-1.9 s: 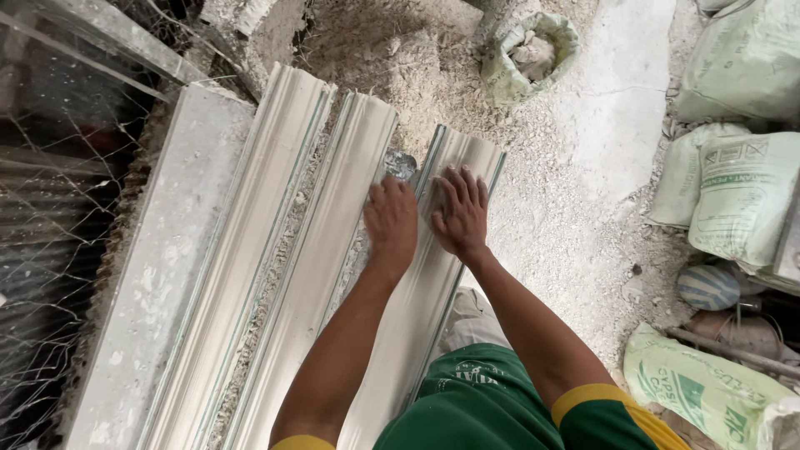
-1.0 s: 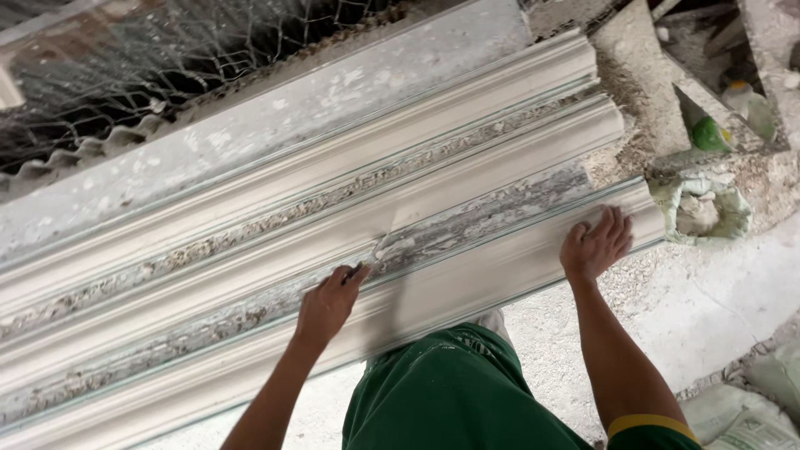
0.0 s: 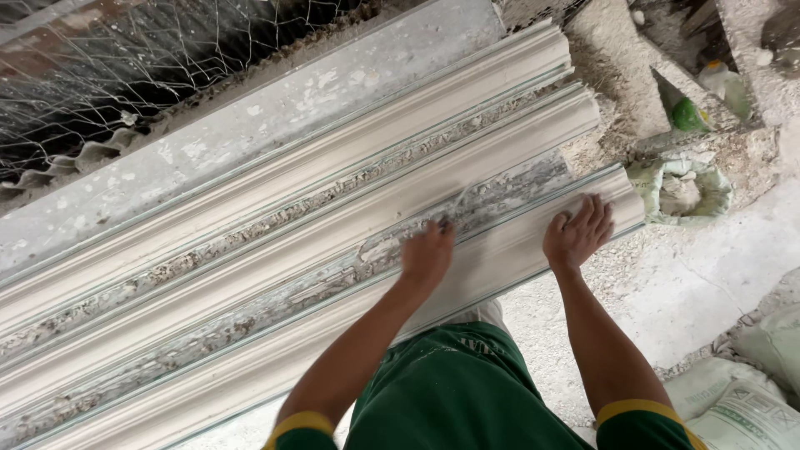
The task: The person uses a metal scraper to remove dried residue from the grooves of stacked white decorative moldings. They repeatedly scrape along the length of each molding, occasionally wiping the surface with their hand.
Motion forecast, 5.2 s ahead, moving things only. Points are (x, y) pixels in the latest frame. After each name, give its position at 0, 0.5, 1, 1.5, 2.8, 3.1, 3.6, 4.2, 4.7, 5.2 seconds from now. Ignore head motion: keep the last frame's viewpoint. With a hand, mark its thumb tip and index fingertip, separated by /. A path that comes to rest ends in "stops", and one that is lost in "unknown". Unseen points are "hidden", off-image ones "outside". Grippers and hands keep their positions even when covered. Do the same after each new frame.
metal scraper with dark purple handle: (446, 221) (454, 209) (494, 188) (556, 167) (422, 243) (369, 283) (378, 270) (386, 284) (317, 372) outside
left hand: (443, 243)/(447, 227) (446, 228)/(455, 214) (498, 205)/(501, 192) (553, 188)/(551, 173) (437, 264)/(418, 253) (392, 294)/(367, 290) (402, 279)/(376, 275) (411, 294)/(383, 290) (342, 373)/(313, 379) outside
right hand: (568, 211)/(589, 190) (600, 186)/(615, 164) (595, 173)/(603, 155) (588, 177)/(601, 159) (570, 107)/(564, 109) (570, 113)/(564, 115) (574, 118)/(566, 117) (585, 104)/(588, 99) (434, 222)/(429, 208) (240, 401)/(228, 399)

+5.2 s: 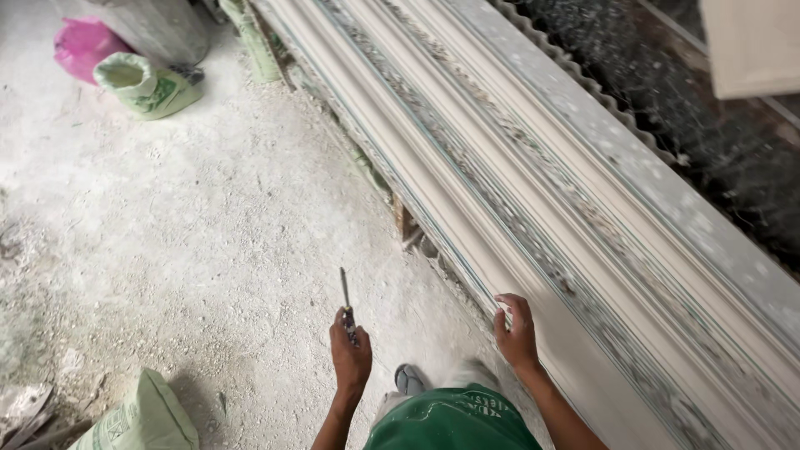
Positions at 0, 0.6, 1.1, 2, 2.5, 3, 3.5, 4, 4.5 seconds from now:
metal scraper with dark purple handle: (348, 309) (319, 196) (343, 58) outside outside outside outside outside (444, 21)
left hand: (360, 327)/(342, 308) (326, 213)/(312, 197) (347, 77)/(336, 56) outside outside outside outside outside (436, 23)/(438, 25)
right hand: (499, 310)/(498, 299) (423, 167)/(423, 162) (425, 91)/(429, 88) outside outside outside (414, 34)/(431, 28) (458, 111)/(477, 114) (459, 111)/(479, 114)

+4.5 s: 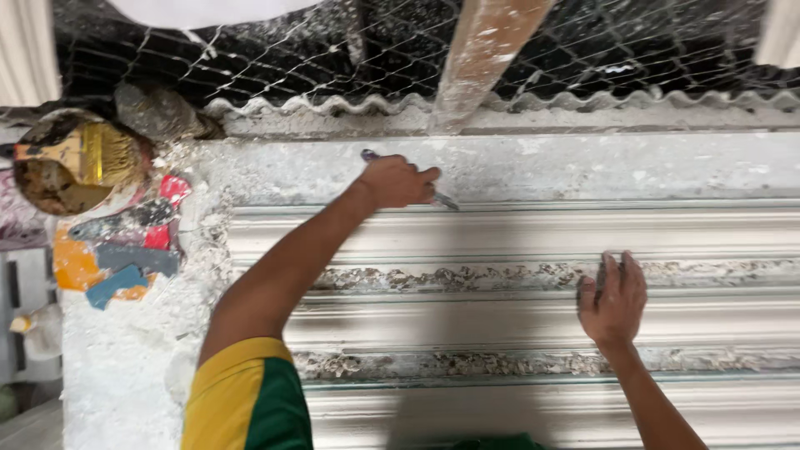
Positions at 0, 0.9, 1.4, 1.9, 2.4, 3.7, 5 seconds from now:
metal scraper with dark purple handle: (419, 183) (474, 181) (529, 175) (551, 180) (649, 181) outside outside
left hand: (419, 199)/(414, 191) (476, 191)/(476, 189) (534, 190)/(530, 187) (552, 193)/(556, 188) (662, 203)/(642, 191) outside outside
right hand: (592, 277)/(610, 254) (617, 271)/(631, 245) (660, 269)/(684, 247) (643, 278)/(679, 250) (725, 289)/(748, 255) outside outside

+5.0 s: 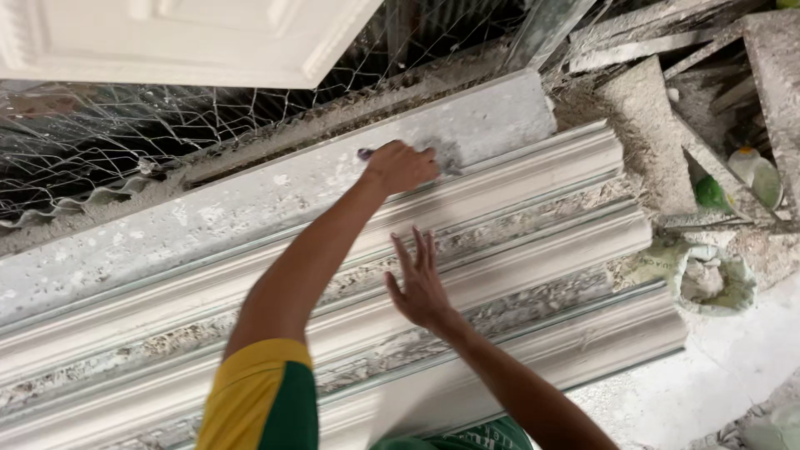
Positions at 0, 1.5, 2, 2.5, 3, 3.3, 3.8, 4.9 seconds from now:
metal scraper with dark purple handle: (419, 159) (374, 235) outside outside outside outside outside outside
left hand: (425, 175)/(426, 175) (383, 233)/(385, 237) outside outside outside outside outside outside
right hand: (392, 268)/(402, 230) (562, 191)/(573, 159) (322, 338)/(312, 320) outside outside outside outside outside

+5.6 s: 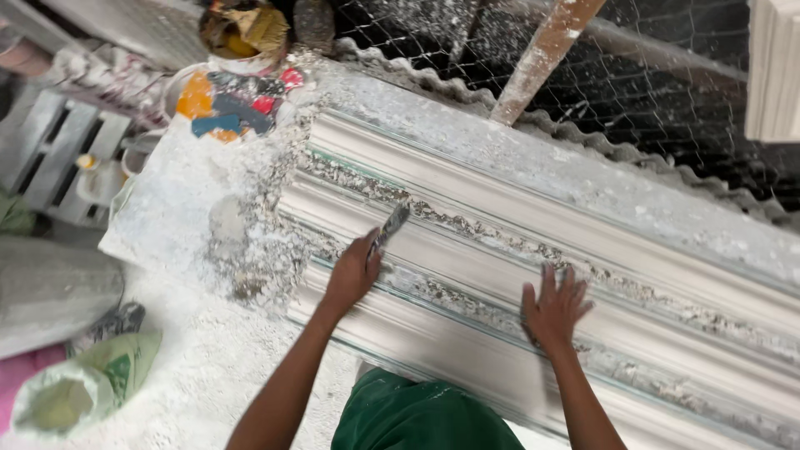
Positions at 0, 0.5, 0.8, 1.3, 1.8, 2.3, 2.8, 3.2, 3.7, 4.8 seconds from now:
metal scraper with dark purple handle: (386, 233) (400, 202) (393, 198) (466, 232) (436, 228) (391, 212) (468, 228) (574, 269) (496, 240) (673, 309)
left hand: (380, 253)/(379, 233) (384, 213)/(403, 203) (371, 212)/(392, 202) (442, 236)/(462, 233) (410, 235)/(432, 227) (384, 224)/(401, 213) (450, 238)/(462, 234) (558, 274)/(562, 273) (473, 247)/(494, 243) (660, 320)/(658, 310)
right hand: (530, 282)/(552, 263) (534, 339)/(559, 325) (535, 340)/(560, 327) (538, 345)/(560, 331) (534, 345)/(558, 335) (531, 344)/(558, 335) (535, 342)/(560, 329) (538, 339)/(563, 325) (534, 348)/(557, 332) (716, 413)/(740, 398)

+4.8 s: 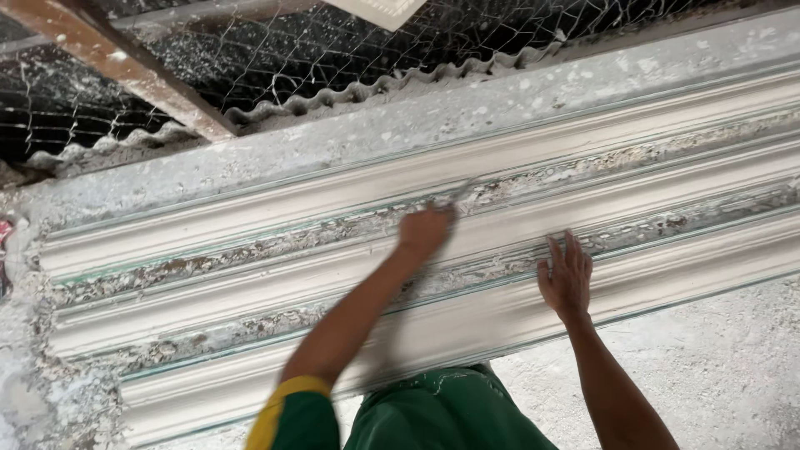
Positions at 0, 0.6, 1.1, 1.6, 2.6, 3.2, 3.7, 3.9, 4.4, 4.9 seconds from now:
metal scraper with dark purple handle: (455, 200) (552, 177) (493, 195) (601, 164) (686, 152) (723, 139) (733, 143) (773, 130) outside outside
left hand: (448, 217)/(449, 208) (538, 196)/(546, 181) (495, 206)/(501, 190) (593, 179)/(600, 169) (681, 163)/(688, 153) (714, 154)/(719, 145) (735, 148)/(739, 138) (770, 141)/(773, 131) outside outside
right hand: (540, 258)/(550, 233) (536, 265)/(548, 238) (684, 217)/(700, 194) (692, 211)/(708, 187) outside outside outside outside outside outside

